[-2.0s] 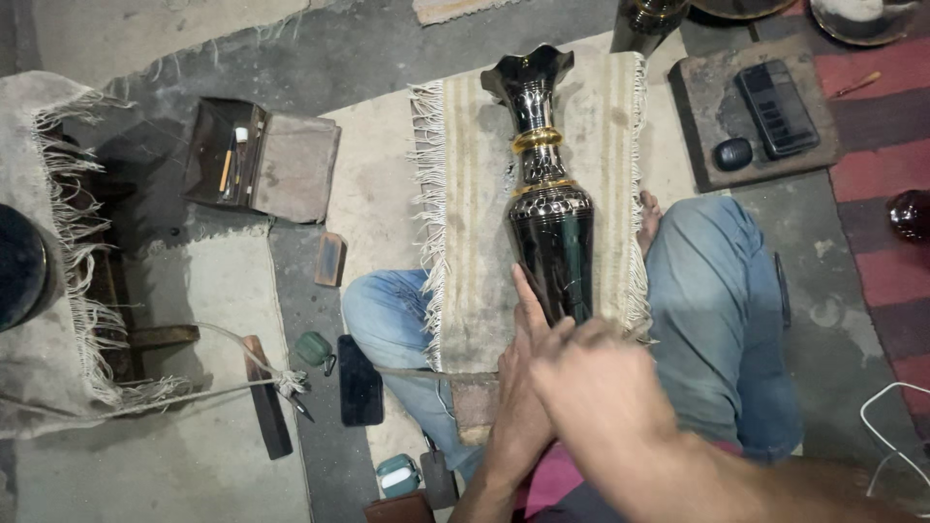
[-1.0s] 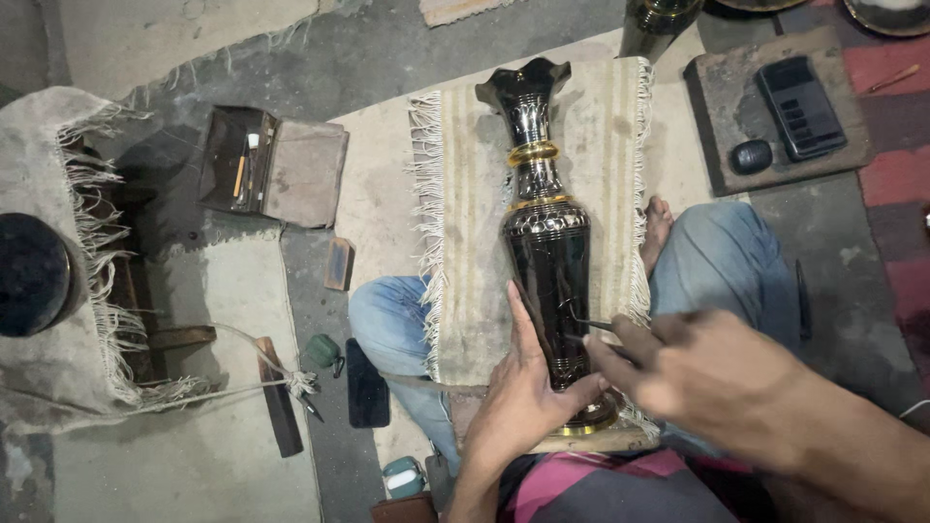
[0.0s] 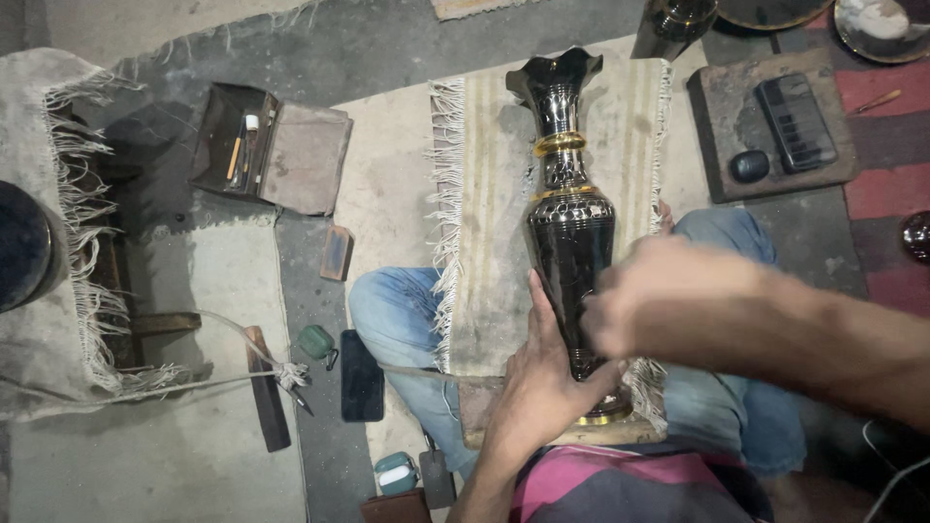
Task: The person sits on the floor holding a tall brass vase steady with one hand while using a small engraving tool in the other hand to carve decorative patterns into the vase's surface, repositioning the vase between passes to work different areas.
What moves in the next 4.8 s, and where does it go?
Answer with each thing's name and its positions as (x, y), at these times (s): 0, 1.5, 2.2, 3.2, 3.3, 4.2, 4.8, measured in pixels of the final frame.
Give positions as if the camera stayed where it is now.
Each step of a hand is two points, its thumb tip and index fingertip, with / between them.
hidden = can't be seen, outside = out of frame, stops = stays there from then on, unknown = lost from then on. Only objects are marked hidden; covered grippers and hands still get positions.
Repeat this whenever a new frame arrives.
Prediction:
tall black and gold brass vase: (571, 240) (533, 249) (542, 247) (545, 247) stops
metal engraving divider: hidden (650, 353) (639, 356) (643, 362) (640, 358) (622, 351) (621, 348)
left hand: (622, 368)/(517, 274) (580, 345)/(487, 288) (585, 360)/(496, 283) (582, 394)/(576, 339) (582, 395)/(575, 337) (588, 387)/(577, 313) (589, 382)/(532, 288)
right hand: (639, 327)/(630, 321) (631, 367)/(640, 320) (632, 378)/(632, 322) (636, 381)/(630, 328) (632, 380)/(627, 324) (662, 422)/(618, 375) (660, 400)/(606, 351)

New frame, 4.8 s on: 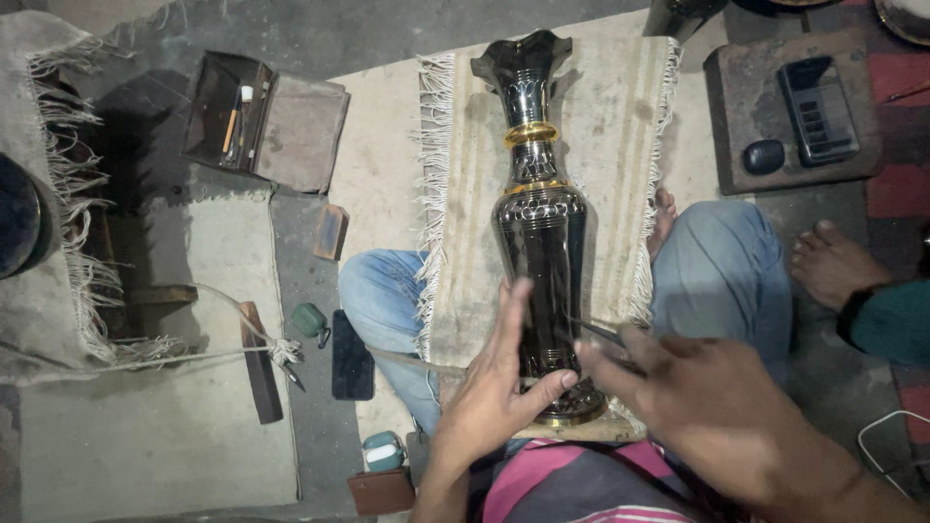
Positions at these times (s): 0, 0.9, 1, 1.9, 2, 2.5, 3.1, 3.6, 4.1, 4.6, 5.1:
metal engraving divider: (610, 343) (609, 314) (617, 330) (636, 310) (634, 311) (601, 330) (589, 298) (600, 318) (608, 335) (606, 325) (603, 314)
left hand: (574, 376)/(523, 278) (592, 351)/(496, 266) (590, 346)/(496, 266) (592, 354)/(494, 266) (591, 358)/(493, 268) (604, 380)/(488, 266) (600, 363)/(493, 259) (572, 345)/(499, 272) (601, 379)/(484, 268) (593, 374)/(486, 266) (608, 376)/(492, 269)
right hand: (646, 398)/(595, 346) (639, 352)/(596, 317) (630, 369)/(597, 334) (660, 348)/(618, 304) (651, 356)/(618, 306) (615, 361)/(620, 352) (602, 355)/(600, 327) (575, 401)/(572, 341) (659, 394)/(620, 356) (612, 358)/(602, 353) (594, 341)/(599, 336)

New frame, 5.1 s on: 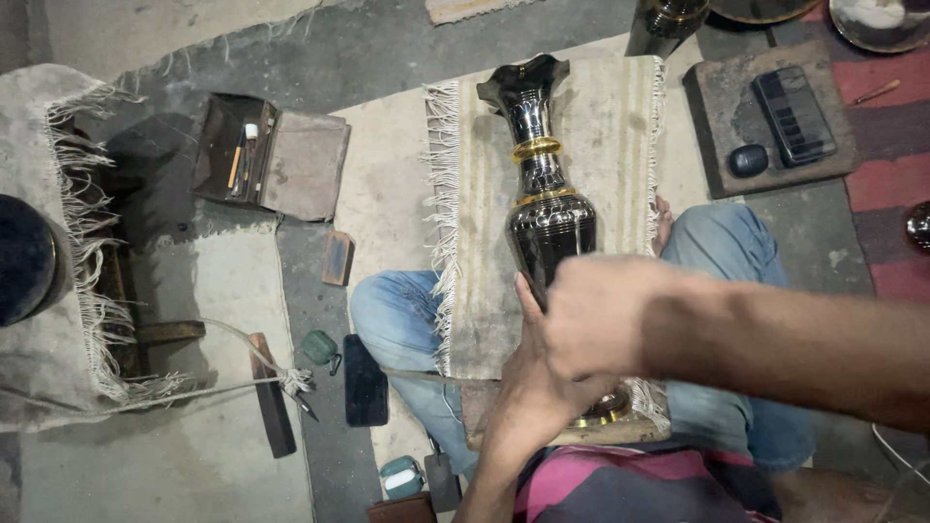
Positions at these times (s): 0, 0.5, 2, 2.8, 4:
metal engraving divider: (613, 318) (610, 306) (637, 353) (617, 340) (616, 350)
left hand: (623, 379)/(500, 283) (600, 362)/(499, 277) (581, 358)/(515, 287) (586, 368)/(552, 292) (594, 383)/(589, 318)
right hand: (608, 344)/(613, 338) (653, 322)/(604, 302) (629, 374)/(624, 321) (630, 365)/(610, 315) (660, 412)/(647, 387)

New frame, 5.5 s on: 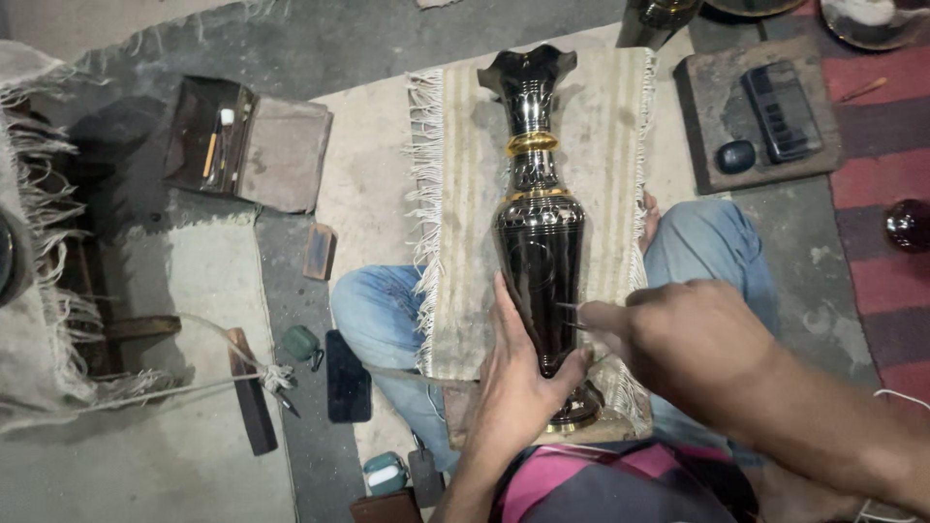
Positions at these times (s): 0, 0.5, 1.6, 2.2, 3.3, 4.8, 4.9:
metal engraving divider: (589, 314) hidden (590, 331) hidden (593, 332) (603, 322) (628, 332)
left hand: (587, 355)/(483, 273) (582, 354)/(487, 273) (594, 392)/(479, 272) (580, 369)/(494, 277) (581, 395)/(477, 279) (560, 356)/(518, 261) (566, 348)/(500, 263)
right hand: (613, 339)/(592, 314) (606, 348)/(596, 345) (599, 351)/(605, 347) (565, 361)/(557, 341) (647, 365)/(595, 345) (630, 347)/(602, 310) (632, 355)/(625, 313)

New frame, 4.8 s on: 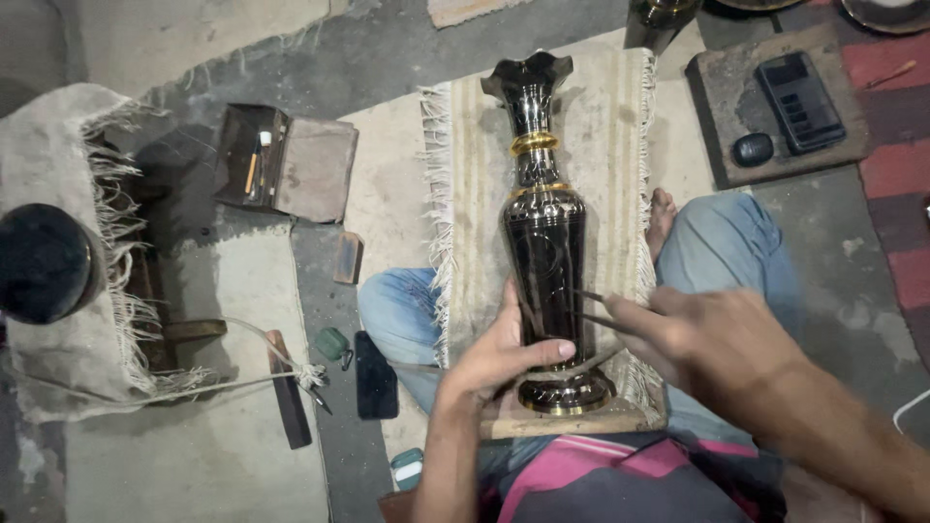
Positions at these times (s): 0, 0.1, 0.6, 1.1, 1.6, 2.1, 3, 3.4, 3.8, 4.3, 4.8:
metal engraving divider: (616, 315) (641, 324) (654, 338) (640, 343) (639, 349) (641, 355) (617, 342) (621, 347) (622, 348) (617, 331) (601, 303)
left hand: (573, 349)/(533, 260) (580, 342)/(516, 262) (580, 339)/(504, 261) (587, 340)/(498, 273) (596, 395)/(570, 327) (605, 404)/(574, 332) (581, 365)/(572, 296) (584, 359)/(583, 308) (585, 358)/(586, 308) (587, 357)/(539, 278) (603, 349)/(503, 273)
right hand: (644, 340)/(615, 304) (646, 347)/(637, 306) (646, 359)/(651, 310) (637, 365)/(635, 312) (636, 371)/(629, 317) (633, 376)/(630, 324) (664, 401)/(619, 360) (677, 413)/(626, 366) (678, 414)/(628, 367) (665, 397)/(611, 348) (660, 345)/(599, 303)

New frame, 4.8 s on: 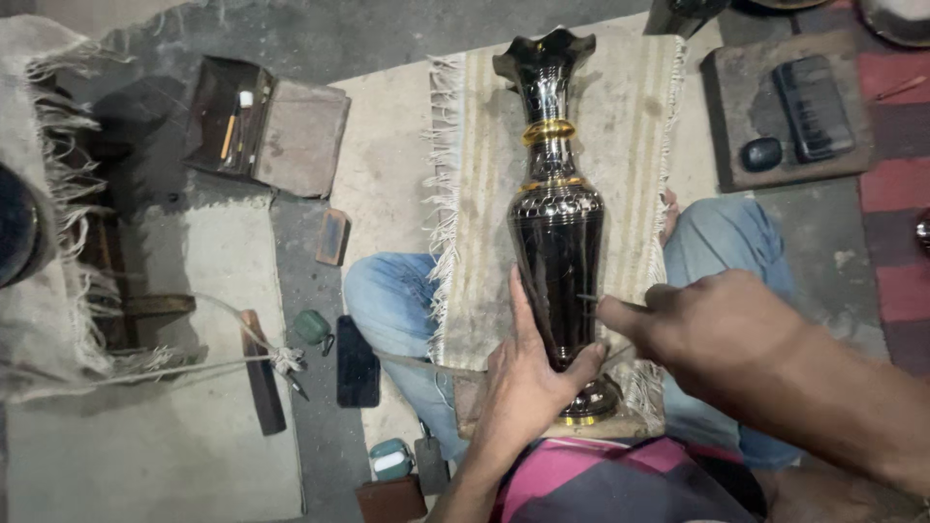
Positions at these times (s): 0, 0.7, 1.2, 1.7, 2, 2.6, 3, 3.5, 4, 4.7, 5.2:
metal engraving divider: (602, 304) (624, 304) (640, 305) (605, 330) (615, 317) (620, 331) (622, 339) (602, 324) (609, 313) (620, 297) (669, 344)
left hand: (600, 350)/(501, 265) (593, 364)/(502, 274) (600, 364)/(499, 274) (606, 386)/(492, 268) (611, 378)/(494, 262) (587, 374)/(576, 302) (611, 392)/(502, 270) (595, 388)/(493, 276) (591, 385)/(501, 273) (581, 366)/(543, 261) (584, 349)/(488, 274)
right hand: (660, 350)/(600, 303) (623, 349)/(629, 353) (657, 349)/(626, 300) (621, 352)/(621, 341) (621, 334)/(631, 318) (570, 379)/(569, 326) (676, 409)/(627, 359) (667, 367)/(616, 332) (611, 356)/(598, 358) (661, 326)/(611, 290) (667, 362)/(673, 317)

